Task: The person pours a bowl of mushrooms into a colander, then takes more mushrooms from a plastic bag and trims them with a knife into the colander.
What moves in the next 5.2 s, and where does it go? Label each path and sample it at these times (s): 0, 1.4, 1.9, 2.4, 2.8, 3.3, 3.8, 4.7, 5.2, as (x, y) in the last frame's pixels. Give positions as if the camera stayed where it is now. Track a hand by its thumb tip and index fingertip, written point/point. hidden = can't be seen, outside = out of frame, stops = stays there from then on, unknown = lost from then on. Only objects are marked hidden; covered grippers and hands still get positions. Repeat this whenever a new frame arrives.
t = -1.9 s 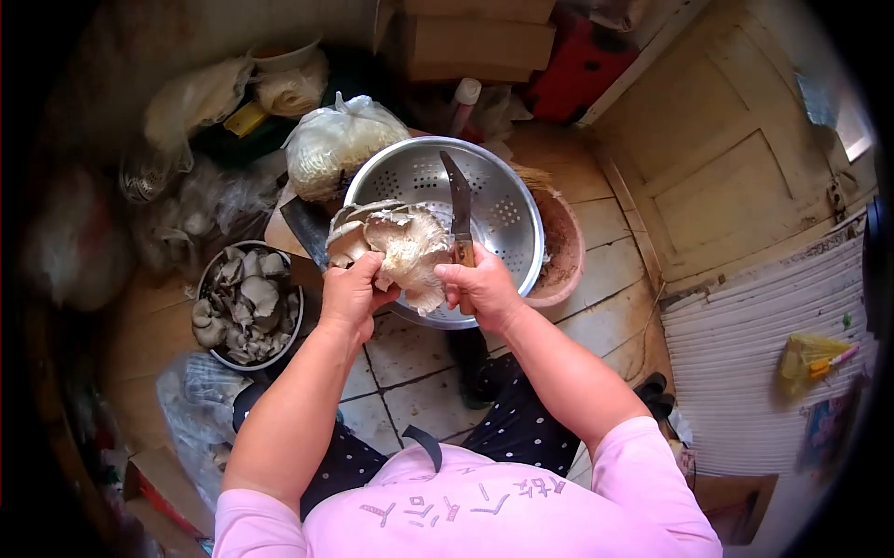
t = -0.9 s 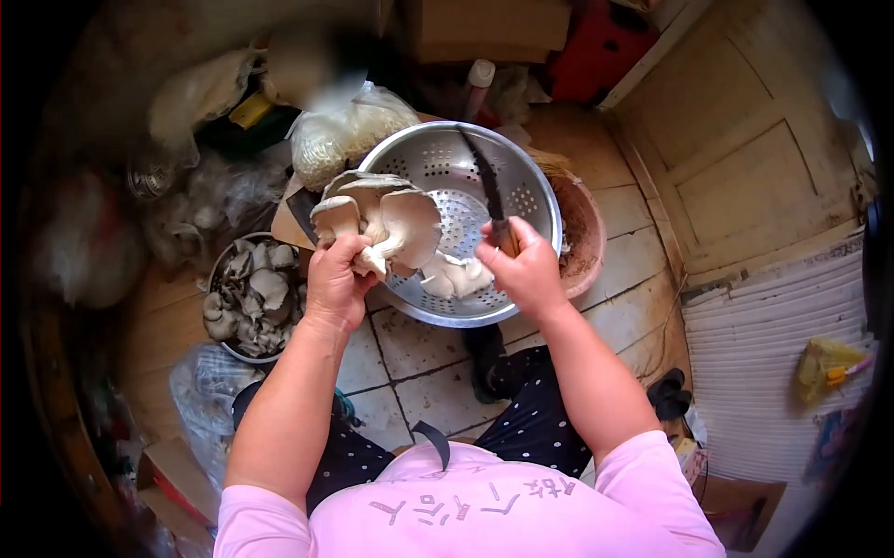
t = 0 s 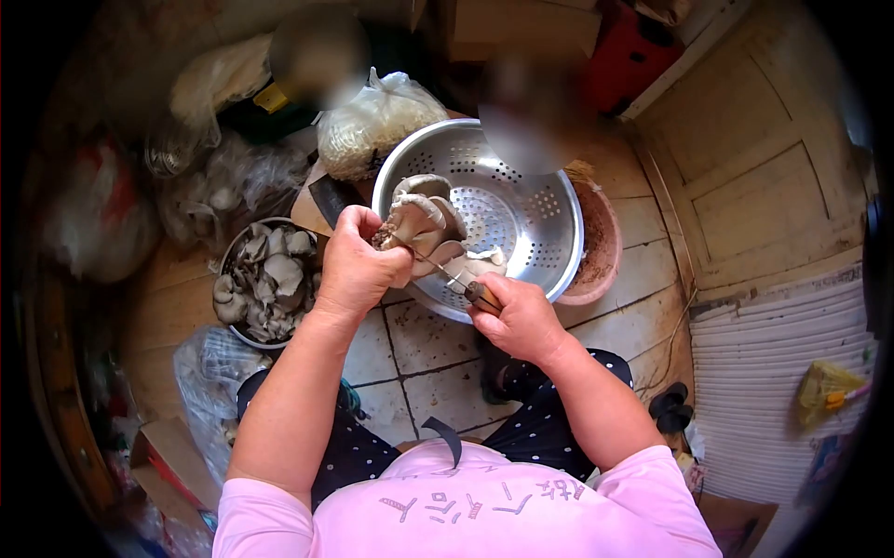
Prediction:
wooden-handled knife: (450, 276) (449, 266) (448, 264) (451, 268) (457, 260) (497, 241) (442, 251) (427, 302) (389, 314)
oyster mushroom cluster: (419, 227) (417, 223) (420, 225) (436, 230) (446, 228) (425, 212) (403, 196) (388, 256) (343, 243)
left hand: (402, 250)/(382, 228) (408, 240)/(398, 222) (407, 242)/(396, 228) (420, 249)/(404, 241) (428, 245)/(412, 236) (401, 218)/(395, 214) (375, 212)/(385, 201) (375, 311)/(379, 246) (306, 263)/(333, 238)
right hand: (475, 310)/(475, 291) (475, 312)/(473, 291) (479, 309)/(474, 287) (479, 306)/(481, 287) (475, 297)/(483, 280) (492, 281)/(498, 269) (469, 300)/(478, 289) (431, 352)/(436, 314) (414, 363)/(422, 348)

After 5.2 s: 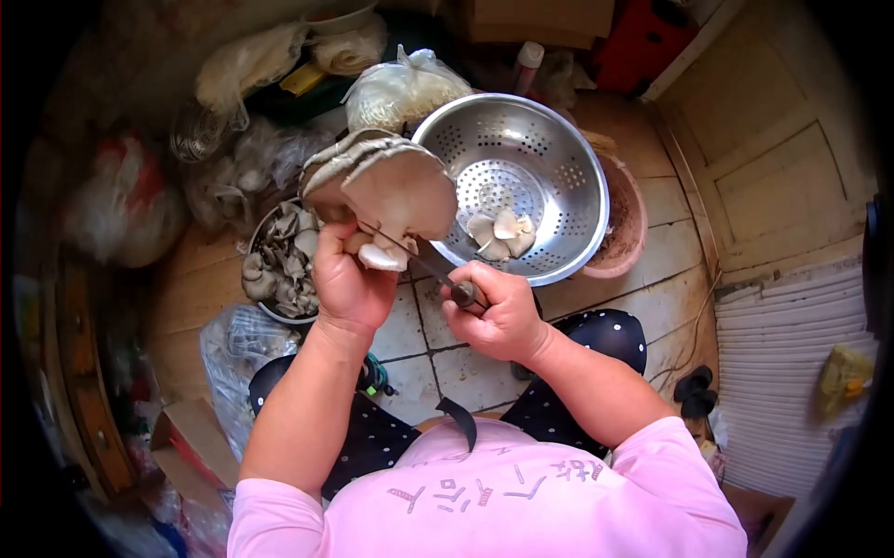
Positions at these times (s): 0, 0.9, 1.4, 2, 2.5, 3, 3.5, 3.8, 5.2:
wooden-handled knife: (423, 264) (435, 250) (430, 250) (480, 219) (534, 173) (547, 172) (434, 229) (428, 230) (498, 199)
oyster mushroom cluster: (379, 195) (415, 215) (390, 197) (370, 191) (425, 207) (383, 180) (386, 178) (391, 178) (390, 168)
left hand: (343, 214)/(369, 191) (384, 224)/(404, 230) (350, 210)/(372, 212) (337, 205)/(357, 204) (393, 217)/(398, 211) (351, 199)/(381, 189) (351, 203)/(383, 183) (357, 200)/(386, 183) (364, 182)/(380, 178)
right hand: (447, 313)/(455, 297) (458, 291)/(464, 270) (456, 297)/(465, 278) (467, 278)/(469, 259) (486, 231)/(494, 225) (517, 222)/(525, 207) (468, 271)/(470, 250) (467, 275)/(467, 251) (492, 257)/(493, 248)

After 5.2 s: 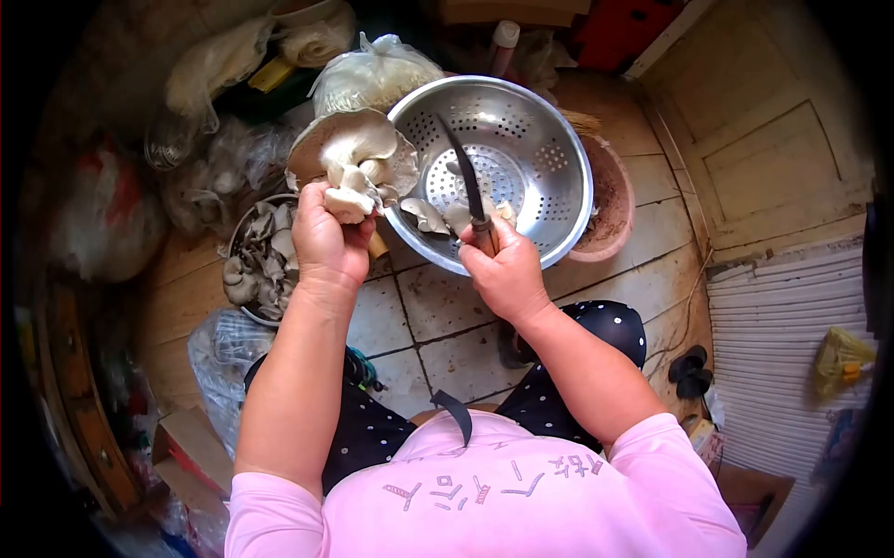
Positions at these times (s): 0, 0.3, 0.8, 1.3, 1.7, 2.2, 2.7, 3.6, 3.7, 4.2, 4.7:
wooden-handled knife: (471, 188) (432, 218) (428, 220) (437, 224) (426, 228) (423, 225) (494, 168) (480, 181) (480, 177) (490, 187) (493, 210)
oyster mushroom cluster: (352, 163) (382, 174) (392, 180) (426, 202) (389, 182) (367, 175) (420, 197) (433, 208) (446, 217) (457, 229) (411, 183)
left hand: (325, 181)/(343, 175) (348, 181)/(360, 179) (356, 184)/(364, 185) (398, 205)/(399, 202) (349, 184)/(355, 182) (330, 175)/(339, 174) (387, 199)/(379, 193) (417, 222)/(405, 208) (433, 235)/(417, 217) (453, 239)/(434, 217) (388, 192)/(379, 180)
right hand: (466, 251)/(468, 241) (460, 270)/(465, 257) (461, 271)/(466, 261) (463, 274)/(470, 261) (464, 282)/(473, 272) (466, 282)/(474, 274) (474, 232)/(483, 207) (479, 237)/(489, 210) (473, 236)/(484, 209) (482, 236)/(490, 225) (498, 242)/(500, 221)

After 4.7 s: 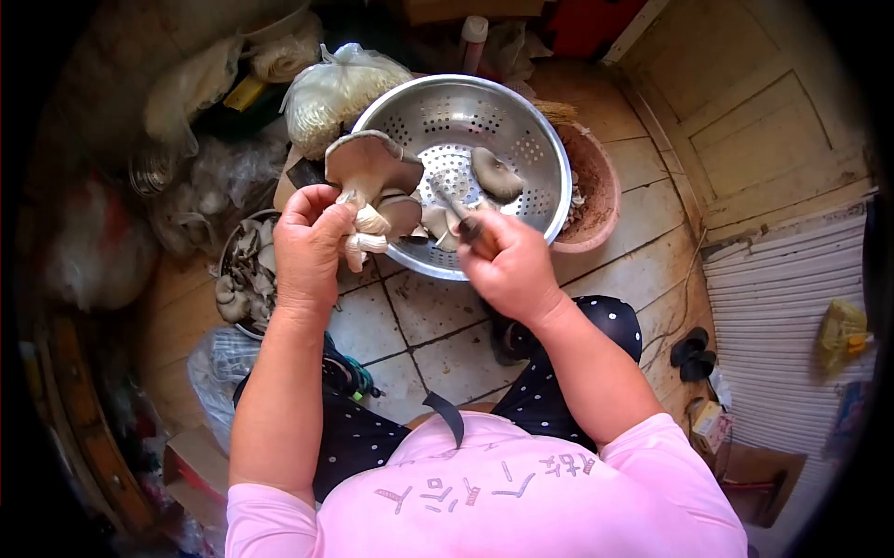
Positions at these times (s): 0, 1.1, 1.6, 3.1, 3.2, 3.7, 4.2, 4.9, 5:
wooden-handled knife: (458, 212) (415, 232) (419, 235) (420, 227) (418, 225) (417, 227) (404, 233) stops
oyster mushroom cluster: (372, 193) (372, 204) (402, 221) (371, 205) (373, 204) (388, 208) (377, 211) (387, 224) (382, 221)
left hand: (349, 205)/(341, 193) (346, 213)/(339, 201) (385, 233)/(375, 222) (321, 195)/(348, 180) (322, 194)/(351, 182) (366, 212)/(385, 197) (336, 213)/(380, 199) (362, 224)/(393, 217) (349, 220)/(382, 212)
right hand: (467, 244)/(467, 222) (456, 279)/(458, 263) (455, 278)/(458, 264) (455, 278)/(455, 266) (452, 278)/(455, 266) (455, 277)/(460, 262) (443, 271)/(449, 255) stops

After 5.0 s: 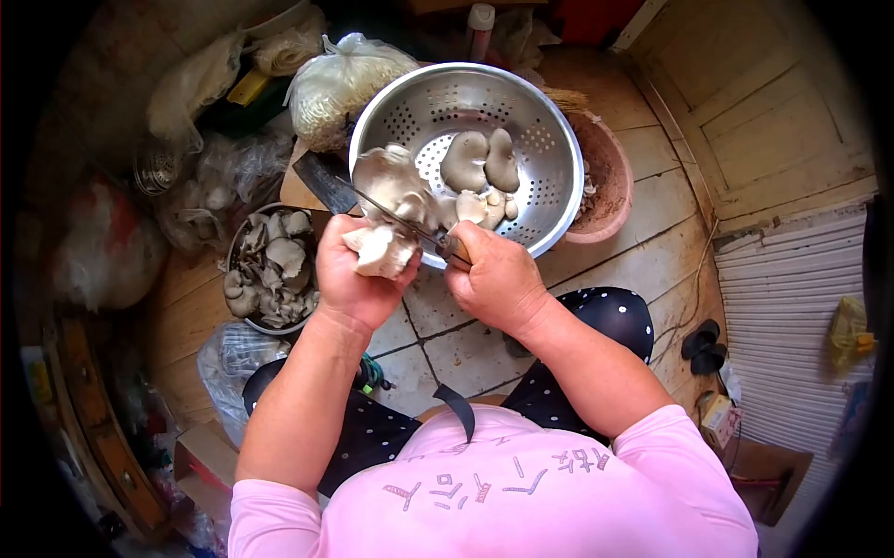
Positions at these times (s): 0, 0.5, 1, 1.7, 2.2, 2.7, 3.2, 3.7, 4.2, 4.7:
wooden-handled knife: (411, 226) (437, 200) (423, 224) (424, 232) (420, 226) (422, 226) (434, 227) (439, 222) (443, 225) (455, 209)
oyster mushroom cluster: (388, 213) (343, 183) (379, 198) (390, 206) (396, 208) (401, 209) (403, 204) (394, 211) (383, 204) (381, 199)
left hand: (354, 214)/(389, 204) (318, 188)/(340, 180) (359, 199)/(353, 187) (377, 217)/(356, 200) (392, 220)/(361, 202) (401, 225)/(366, 202) (401, 214)/(367, 196) (396, 214)/(376, 189) (388, 203)/(368, 183) (355, 193)/(358, 177)
right hand: (453, 265)/(462, 248) (463, 262)/(465, 253) (465, 269)/(472, 258) (468, 268)/(475, 256) (464, 268)/(470, 254) (468, 270)/(475, 259) (474, 271)/(480, 261) (472, 272)/(476, 267) (476, 280)/(481, 279) (478, 265)/(479, 265)

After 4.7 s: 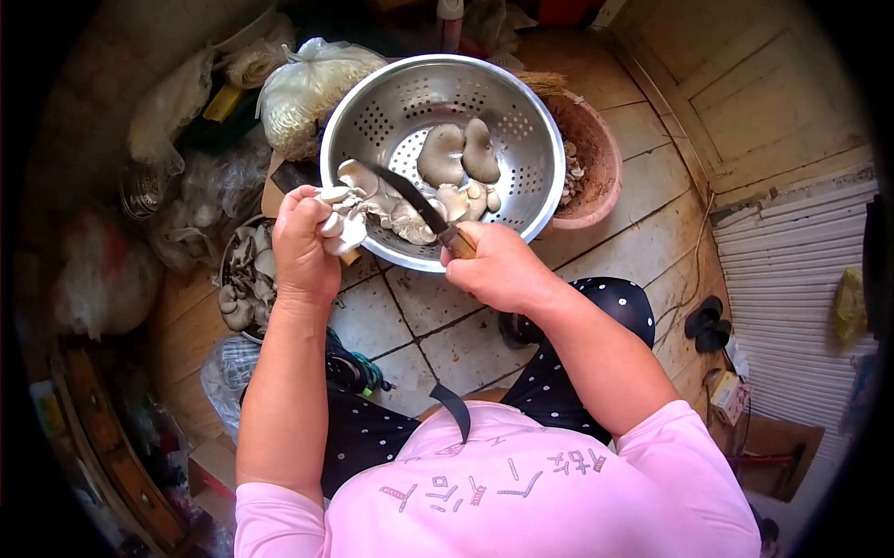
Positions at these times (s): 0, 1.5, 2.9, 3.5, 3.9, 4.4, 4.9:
wooden-handled knife: (423, 209) (406, 222) (504, 221) (360, 252) (374, 265) (355, 291) (346, 308)
oyster mushroom cluster: (348, 206) (366, 232) (655, 195) hidden hidden hidden hidden
large clear plastic bag of mushrooms: (226, 386) (226, 386) (226, 386) (226, 386) (226, 386) (243, 431) (233, 429)
left hand: (320, 204)/(323, 187) (327, 222)/(375, 183) (561, 147)/(555, 129) (209, 372)/(211, 360) (285, 419)/(284, 413) (305, 428)/(308, 426) (333, 426)/(316, 418)
right hand: (452, 266)/(454, 265) (447, 265)/(455, 252) (538, 278)/(553, 264) (389, 312)/(386, 299) (401, 327)/(395, 322) (384, 336)/(381, 332) (376, 346)/(371, 339)

